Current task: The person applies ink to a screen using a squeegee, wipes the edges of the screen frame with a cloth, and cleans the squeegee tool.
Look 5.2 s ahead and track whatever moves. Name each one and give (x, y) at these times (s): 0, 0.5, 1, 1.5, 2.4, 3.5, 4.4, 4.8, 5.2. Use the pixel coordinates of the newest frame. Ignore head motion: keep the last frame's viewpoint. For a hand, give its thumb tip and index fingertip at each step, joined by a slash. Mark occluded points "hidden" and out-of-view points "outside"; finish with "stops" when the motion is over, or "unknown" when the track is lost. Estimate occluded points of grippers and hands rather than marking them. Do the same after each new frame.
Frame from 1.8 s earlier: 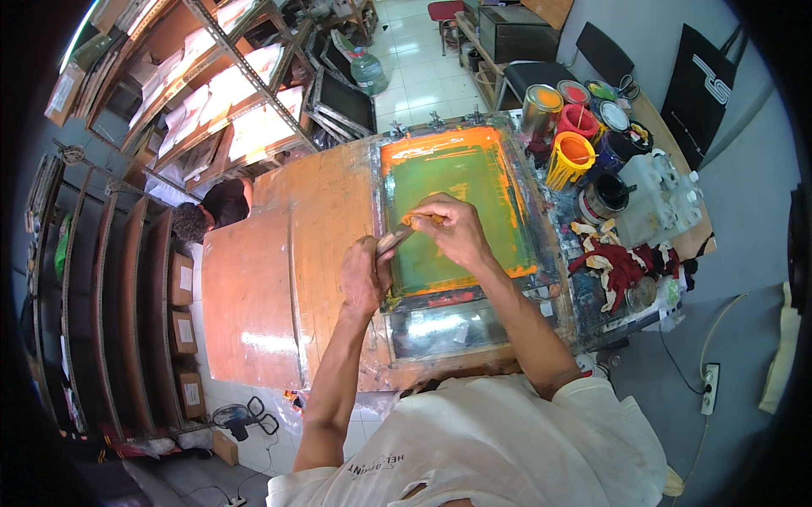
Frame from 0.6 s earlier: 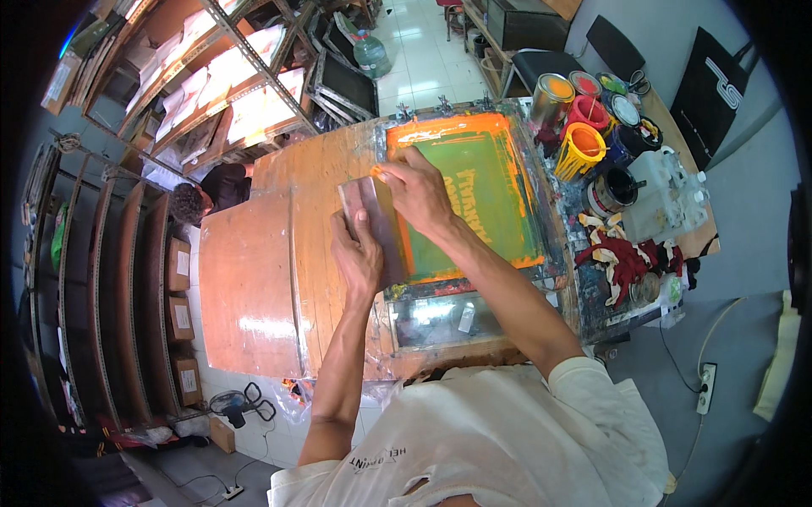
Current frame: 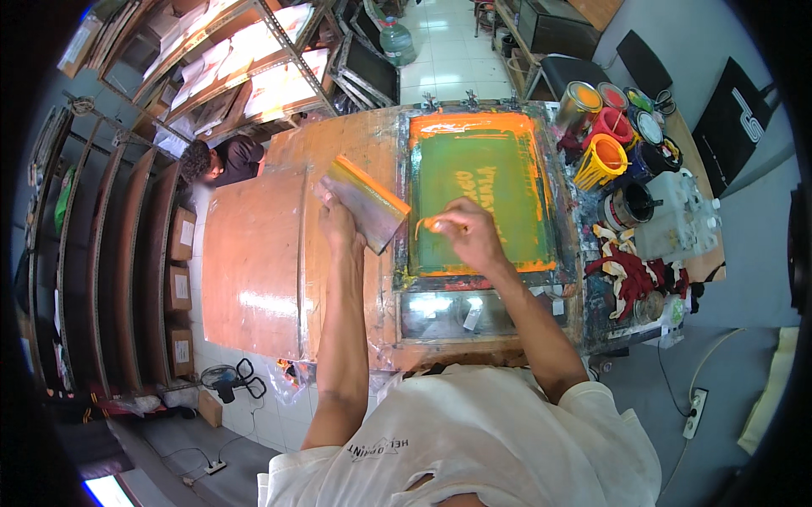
wooden squeegee with orange blade: (365, 203) (394, 204) (420, 194) (411, 208) (399, 207) (405, 223) stops
small orange ink-soaked rag: (428, 226) (418, 206) (444, 138) (416, 167) (436, 206) (433, 217) (419, 254) (415, 206) (405, 180)
left hand: (327, 191)/(340, 192) (370, 194)/(388, 191) (403, 202)/(390, 204) (393, 205)/(391, 218) (379, 206)/(385, 219) (393, 227)/(393, 240) (380, 223)/(383, 238) stops
right hand: (438, 228)/(430, 222) (435, 204)/(423, 193) (444, 139)/(449, 136) (422, 176)/(420, 167) (444, 202)/(441, 201) (436, 215)/(429, 211) (428, 256)/(419, 248) (417, 201)/(412, 191) (414, 191)/(408, 187)

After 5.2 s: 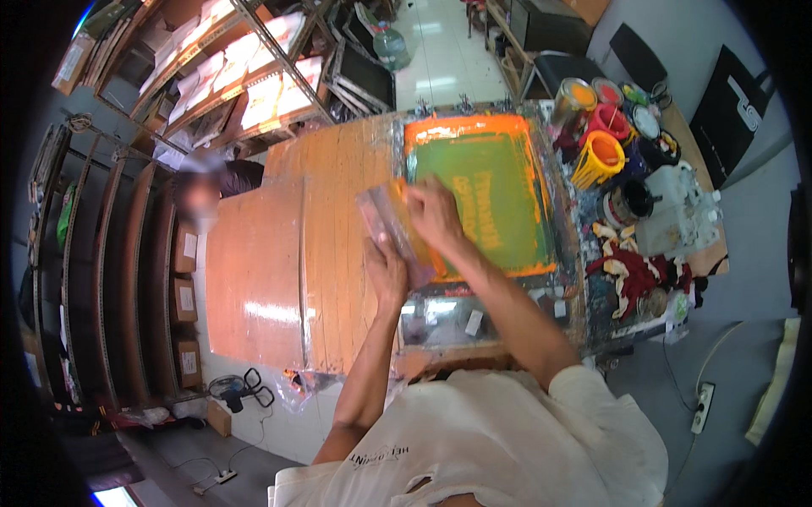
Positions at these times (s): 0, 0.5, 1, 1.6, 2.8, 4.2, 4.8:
wooden squeegee with orange blade: (397, 232) (367, 225) (382, 227) (390, 224) (393, 223) (390, 243) (382, 244)
small orange ink-soaked rag: (401, 189) (423, 244) (402, 214) (431, 249) (422, 242) (434, 272) (427, 238)
left hand: (381, 236)/(385, 243) (345, 228)/(360, 229) (368, 231)/(376, 239) (379, 229)/(383, 238) (378, 222)/(389, 228) (371, 245)/(379, 253) (366, 248)/(376, 245)
right hand: (410, 199)/(404, 196) (436, 243)/(430, 237) (410, 221)/(405, 214) (433, 242)/(430, 236) (422, 246)/(425, 237) (432, 270)/(429, 264) (434, 243)/(428, 231)

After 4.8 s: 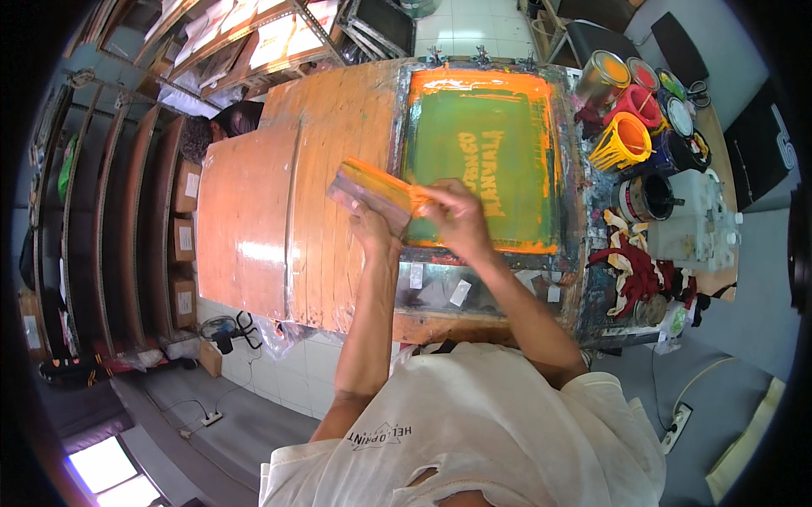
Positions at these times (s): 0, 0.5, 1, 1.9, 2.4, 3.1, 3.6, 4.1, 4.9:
wooden squeegee with orange blade: (374, 196) (355, 178) (403, 197) (386, 193) (371, 181) (382, 194) (379, 187) (394, 197) (385, 190)
small orange ink-soaked rag: (420, 198) (411, 187) (407, 152) (403, 175) (425, 190) (409, 187) (407, 190) (421, 196) (431, 206)
left hand: (356, 199)/(369, 197) (331, 179)/(347, 182) (387, 200)/(396, 212) (367, 194)/(382, 200) (346, 184)/(365, 185) (364, 198)/(380, 202) (359, 194)/(377, 177) (383, 196)/(397, 186) (366, 195)/(380, 190)
right hand: (427, 204)/(422, 190) (415, 199)/(412, 188) (416, 173)/(413, 163) (409, 181)/(404, 178) (434, 200)/(427, 191) (415, 195)/(408, 190) (413, 197)/(406, 180) (422, 203)/(419, 184) (438, 213)/(433, 201)

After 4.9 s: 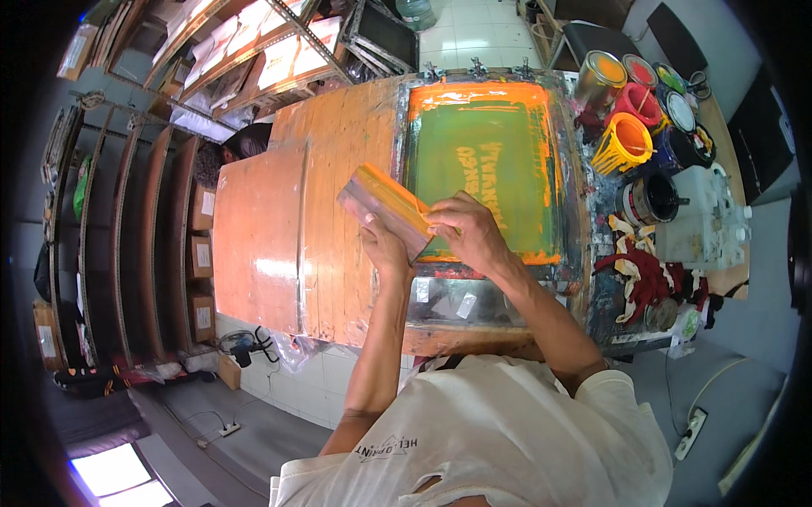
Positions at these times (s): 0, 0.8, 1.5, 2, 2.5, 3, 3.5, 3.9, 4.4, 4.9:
wooden squeegee with orange blade: (387, 209) (387, 210) (249, 344) (286, 282) (369, 225) (415, 213) (402, 219) (427, 226) (440, 222) (441, 233)
small orange ink-soaked rag: (429, 223) (455, 201) hidden hidden hidden hidden hidden hidden hidden hidden
dark red cloth: (646, 276) (646, 276) (646, 276) (646, 276) (646, 276) (682, 288) (607, 288) (609, 280) (458, 227) (454, 231)
left hand: (368, 215)/(382, 209) (370, 223)/(378, 217) (239, 365)/(249, 349) (265, 290)/(283, 275) (347, 226)/(364, 213) (392, 211)/(403, 204) (377, 218)/(393, 211) (404, 225)/(402, 215) (436, 237)/(441, 249) (434, 241)/(441, 253)
right hand: (436, 229)/(430, 218) (459, 200)/(453, 195) (287, 343)/(286, 332) (408, 289)/(407, 274) (658, 274)/(664, 267) (717, 276)/(706, 280) (620, 288)/(623, 285) (621, 273)/(617, 274) (447, 241)/(446, 229) (466, 234)/(465, 213)

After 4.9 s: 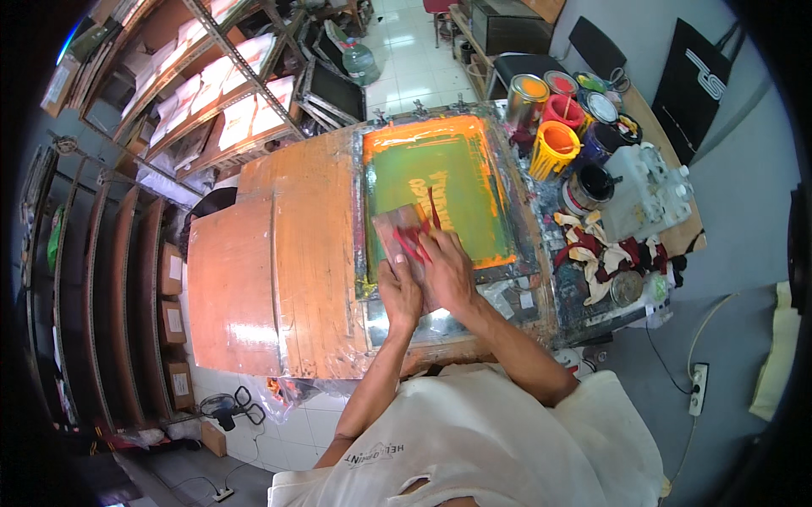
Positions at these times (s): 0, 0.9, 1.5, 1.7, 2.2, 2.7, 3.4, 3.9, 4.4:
wooden squeegee with orange blade: (403, 247) (409, 260) (382, 239) (397, 254) (402, 252) (406, 240) (340, 228) (359, 224) (414, 244)
dark red cloth: (415, 241) (390, 212) (425, 209) (389, 193) (394, 203) (416, 187) (430, 237) (420, 212) (383, 183)
left hand: (398, 254)/(407, 267) (384, 253)/(395, 254) (362, 248)/(373, 251) (388, 256)/(389, 255) (391, 249)/(390, 247) (400, 236)/(391, 235) (325, 233)/(338, 226) (348, 232)/(352, 228) (390, 234)/(401, 234)
right hand: (426, 244)/(422, 225) (403, 219)/(400, 206) (435, 180)/(425, 180) (388, 184)/(385, 184) (393, 198)/(399, 203) (401, 187)/(407, 168) (428, 241)/(423, 233) (411, 218)/(416, 208) (388, 197)/(384, 189)

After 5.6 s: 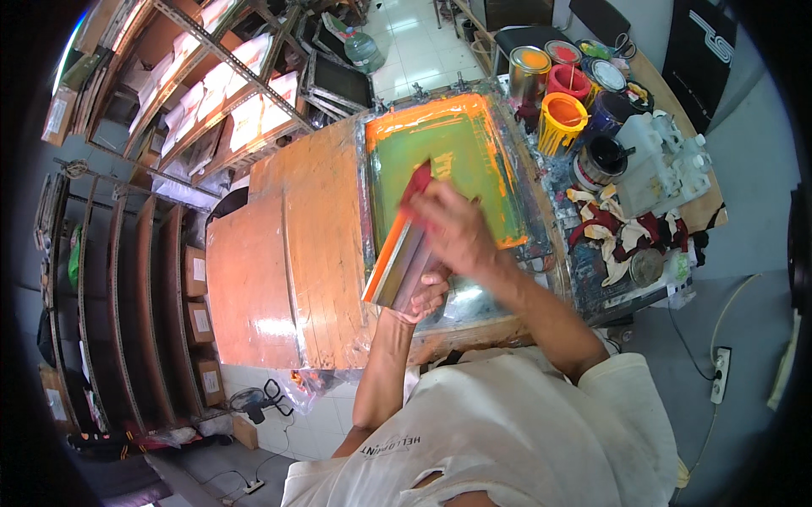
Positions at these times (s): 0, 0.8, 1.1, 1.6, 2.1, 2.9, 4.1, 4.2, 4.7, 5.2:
wooden squeegee with orange blade: (403, 260) (410, 259) (436, 218) (416, 243) (417, 227) (416, 227) (405, 247) (410, 246) (400, 275) (362, 255)
dark red cloth: (419, 190) (427, 188) (388, 258) (426, 236) (445, 205) (451, 221) (512, 168) (485, 190) (427, 217) (469, 273)
left hand: (409, 249)/(438, 253) (422, 254)/(449, 259) (423, 245)/(445, 257) (410, 219)/(428, 217) (404, 220)/(421, 224) (407, 216)/(429, 218) (399, 251)/(453, 256) (405, 250)/(459, 256) (402, 263)/(439, 260) (344, 260)/(357, 260)
right hand: (420, 227)/(408, 210) (425, 211)/(422, 196) (403, 266)/(402, 264) (421, 234)/(416, 218) (452, 169)/(440, 173) (452, 197)/(449, 191) (509, 133)/(510, 129) (470, 162)/(474, 152) (403, 254)/(398, 244) (480, 231)/(467, 246)

